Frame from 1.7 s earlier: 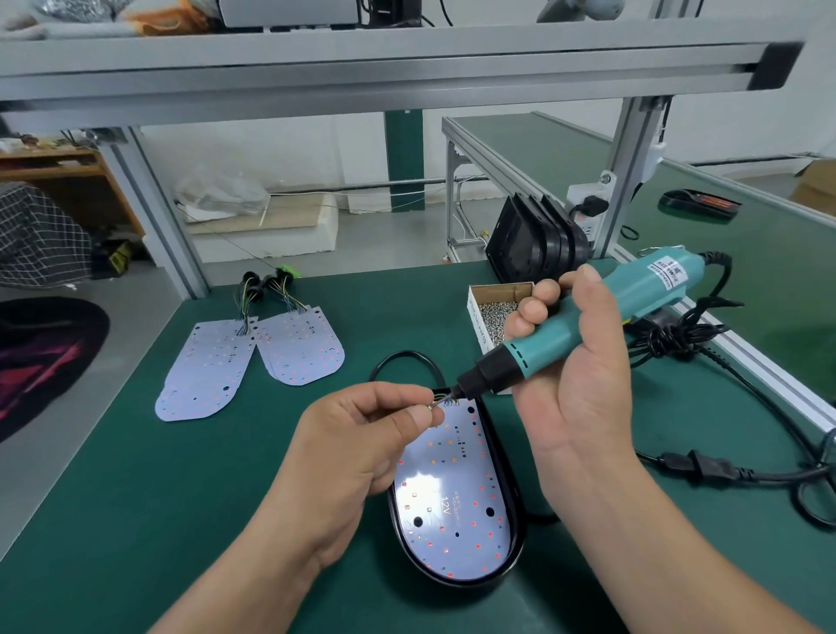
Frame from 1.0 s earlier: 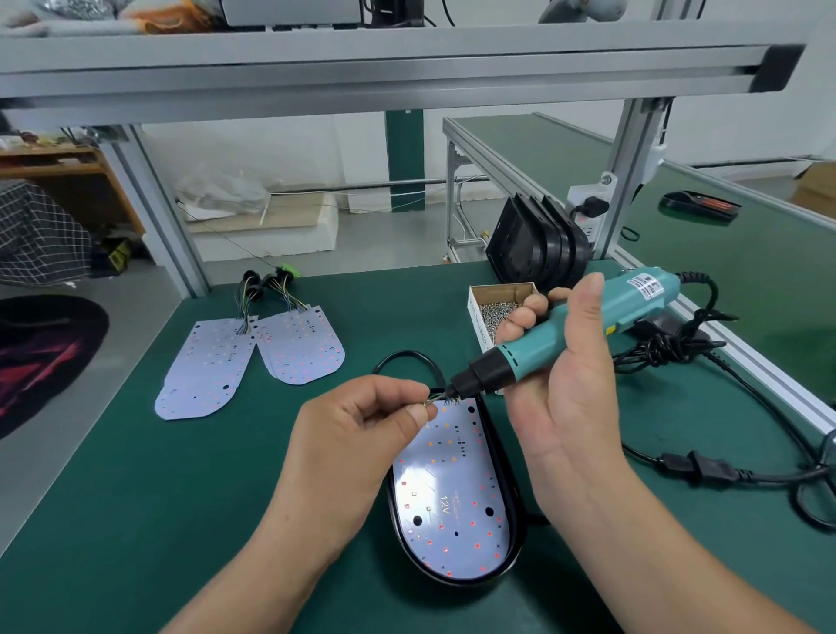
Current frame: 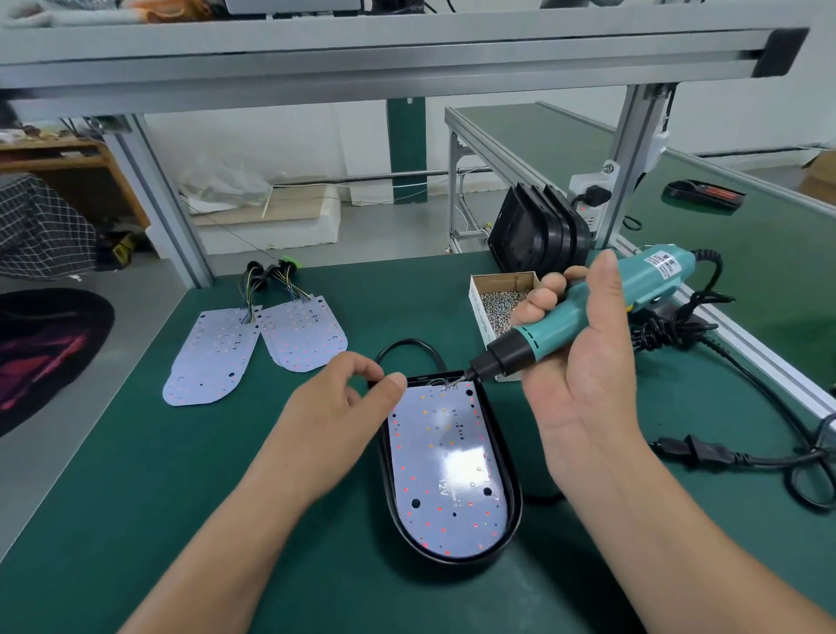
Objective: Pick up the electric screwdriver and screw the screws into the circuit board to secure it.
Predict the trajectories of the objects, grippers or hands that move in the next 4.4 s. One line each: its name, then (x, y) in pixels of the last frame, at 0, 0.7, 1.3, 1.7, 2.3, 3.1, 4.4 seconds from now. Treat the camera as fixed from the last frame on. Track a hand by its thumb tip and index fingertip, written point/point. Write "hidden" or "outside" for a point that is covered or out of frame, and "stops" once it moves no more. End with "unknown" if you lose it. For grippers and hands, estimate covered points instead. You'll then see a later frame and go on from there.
teal electric screwdriver: (583, 311) (596, 357) (570, 368) (569, 367) (564, 366) (542, 351) (570, 316)
small silver screw: (447, 386) (471, 465) (454, 503) (455, 505) stops
left hand: (398, 373)/(386, 379) (413, 411)/(403, 412) (409, 417)/(406, 418) (408, 415)/(404, 412) (408, 413)/(400, 415) (409, 407)/(391, 415) (350, 349)/(359, 355)
right hand: (594, 252)/(568, 278) (580, 310)/(566, 330) (536, 330)/(537, 349) (534, 332)/(534, 349) (513, 349)/(516, 355) (469, 377)/(464, 360) (546, 279)/(547, 288)

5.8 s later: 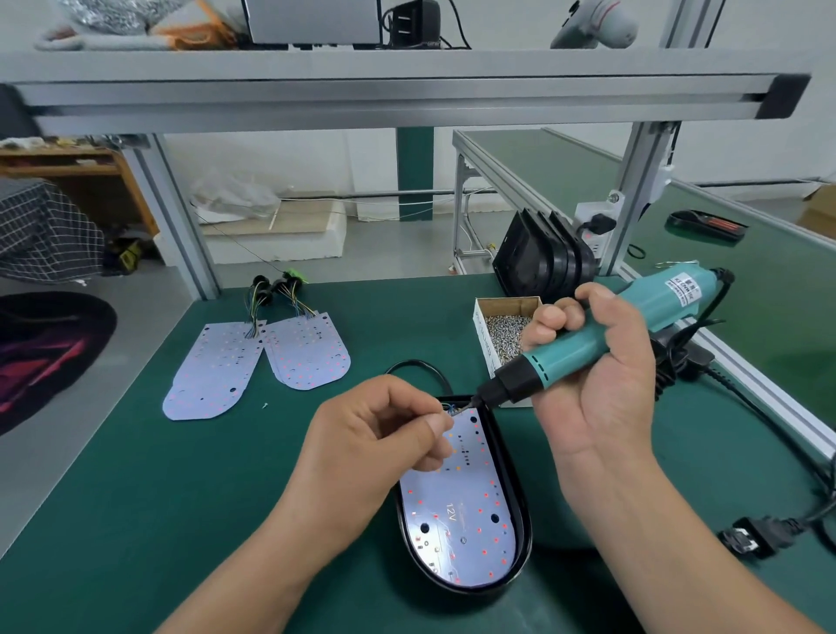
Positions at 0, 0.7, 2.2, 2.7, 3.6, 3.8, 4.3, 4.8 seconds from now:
teal electric screwdriver: (598, 335) (594, 335) (571, 342) (609, 332) (584, 328) (576, 323) (545, 320) (614, 295)
small silver screw: (452, 414) (450, 414) (432, 407) (481, 409) (476, 430) (474, 430) (473, 433) hidden
left hand: (436, 426)/(436, 423) (435, 419)/(448, 405) (435, 414)/(417, 359) (438, 415)/(403, 401) (433, 438)/(403, 419) stops
right hand: (578, 291)/(581, 300) (575, 291)/(576, 300) (595, 293)/(553, 312) (591, 290)/(585, 308) (541, 300)/(549, 315) (528, 303)/(535, 317) (482, 339)/(489, 334) (549, 285)/(540, 267)

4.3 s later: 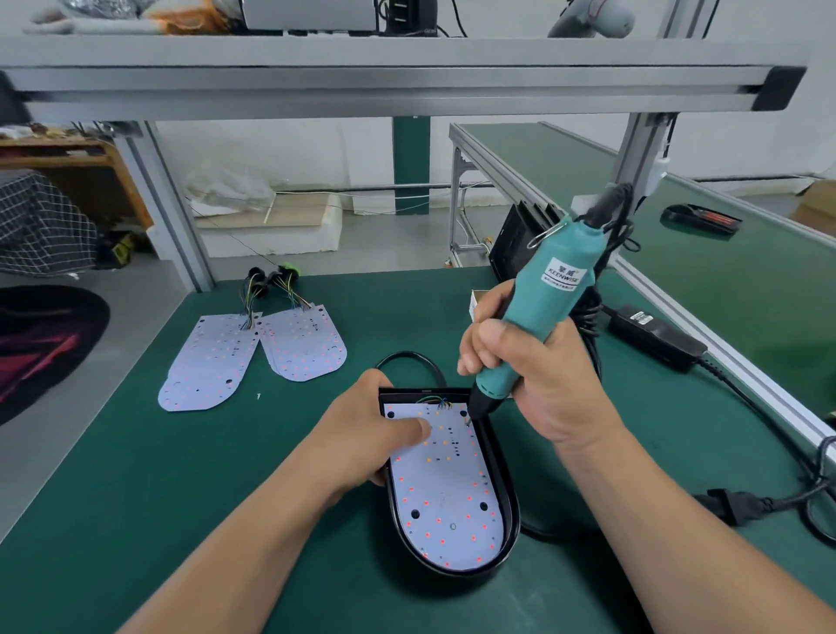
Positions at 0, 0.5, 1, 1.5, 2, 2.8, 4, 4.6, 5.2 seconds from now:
teal electric screwdriver: (541, 310) (608, 285) (591, 317) (587, 319) (583, 319) (594, 317) (581, 317) (571, 321) (509, 321)
small silver screw: (259, 396) (259, 396) hidden hidden hidden (436, 411) (430, 411) (422, 402) (399, 426)
left hand: (428, 426)/(400, 408) (434, 419)/(402, 407) (253, 389)/(251, 390) (232, 407)/(235, 410) (258, 380)/(274, 380) (422, 419)/(432, 408) (421, 418)/(421, 407) (404, 424)/(390, 385) (408, 452)/(409, 416)
right hand: (478, 329)/(485, 324) (545, 275)/(536, 257) (563, 289)/(559, 284) (555, 291)/(553, 288) (552, 293)/(554, 290) (571, 278)/(567, 279) (551, 280)/(545, 290) (549, 280)/(542, 293) (474, 296)/(481, 311)

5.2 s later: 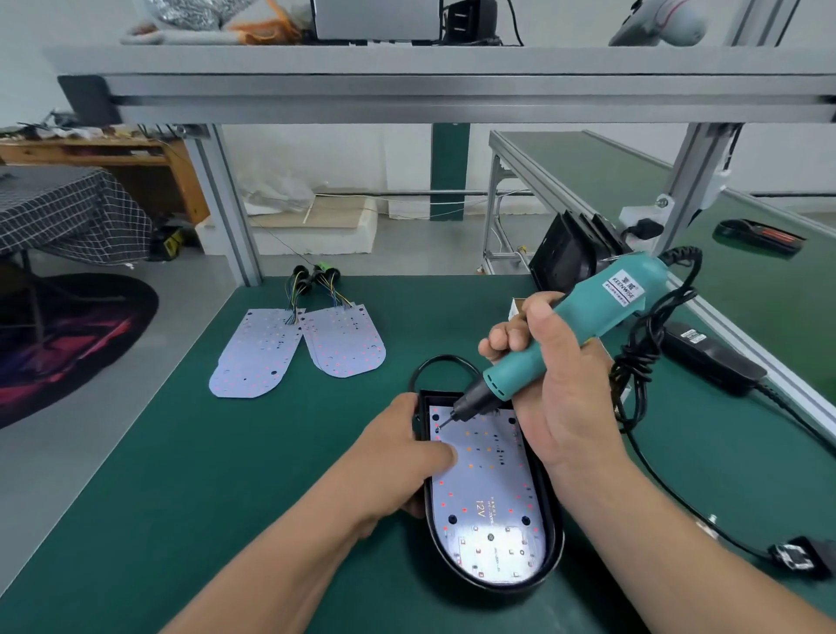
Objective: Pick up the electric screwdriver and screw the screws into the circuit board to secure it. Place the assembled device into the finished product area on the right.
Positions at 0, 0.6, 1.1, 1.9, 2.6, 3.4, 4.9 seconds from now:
teal electric screwdriver: (564, 331) (535, 311) (545, 314) (662, 390) (662, 400) stops
black casing with LED board fitted: (489, 489) (490, 487) (489, 489) (432, 443) (431, 443) (473, 466) outside
left hand: (448, 456)/(449, 420) (446, 451)/(451, 418) (447, 451)/(454, 416) (400, 419)/(406, 414) (406, 411)/(410, 416) (446, 401)/(464, 384) (453, 397)/(456, 409)
right hand: (525, 303)/(531, 319) (482, 314)/(477, 317) (494, 309)/(477, 295) (618, 368)/(637, 373) (582, 400)/(596, 405) (570, 445)/(563, 444) outside

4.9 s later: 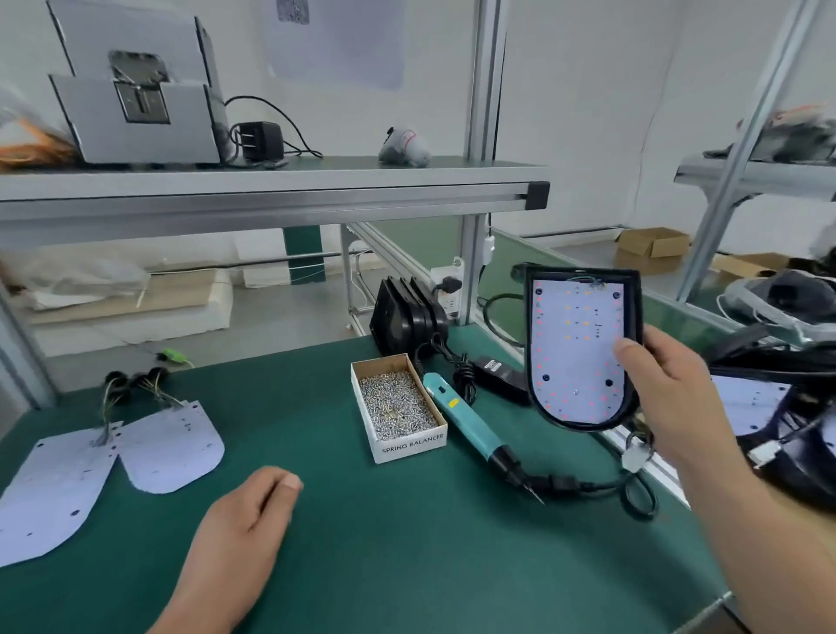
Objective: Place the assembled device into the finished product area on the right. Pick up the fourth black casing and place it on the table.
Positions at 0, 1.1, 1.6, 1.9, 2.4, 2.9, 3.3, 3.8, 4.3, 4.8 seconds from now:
black casing with LED board fitted: (581, 346) (820, 353) (785, 356) hidden hidden hidden hidden hidden hidden hidden
empty black casing: (391, 319) (391, 319) (391, 319) (391, 319) (391, 319) (382, 321) (383, 321) (347, 304) (322, 500) (337, 528)
right hand: (620, 345)/(601, 338) (823, 339)/outside unknown

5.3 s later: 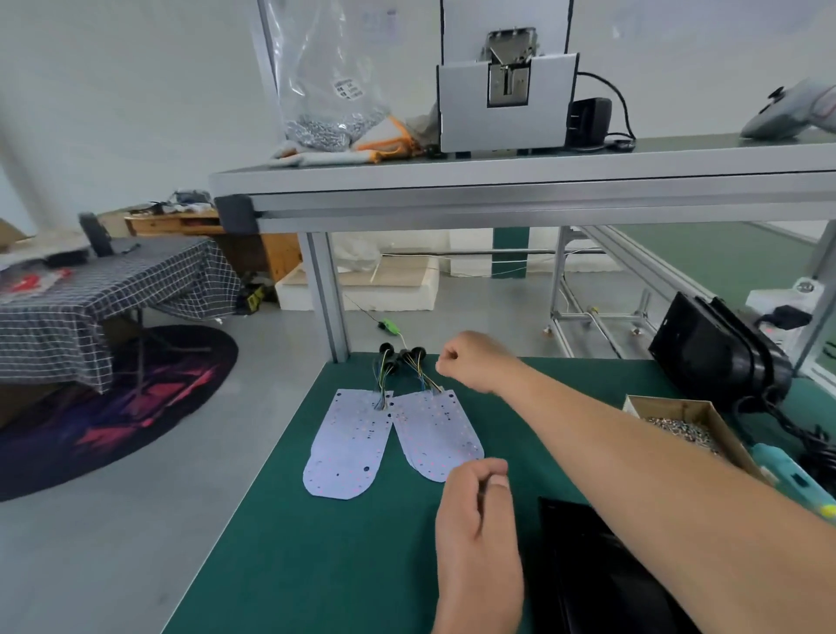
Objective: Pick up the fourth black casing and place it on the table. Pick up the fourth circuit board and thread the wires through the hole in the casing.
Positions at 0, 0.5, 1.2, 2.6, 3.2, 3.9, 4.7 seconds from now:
white LED circuit board with wires: (438, 433) (420, 437) (392, 423) (401, 392) (510, 430) (593, 622) (556, 535)
white LED circuit board with wires: hidden hidden (445, 447) (449, 452) (424, 451) (488, 474) (488, 474)
left hand: (495, 479)/(513, 468) (482, 481)/(507, 472) (489, 478)/(515, 477) (504, 517)/(507, 490) (488, 520)/(514, 512) (641, 557)/(589, 432) (531, 532)/(634, 495)
right hand: (447, 366)/(462, 377) (428, 364)/(422, 358) (459, 371)/(454, 361) (462, 323)/(460, 322) (582, 319)/(574, 314) (665, 443)/(659, 431) (647, 480)/(671, 380)

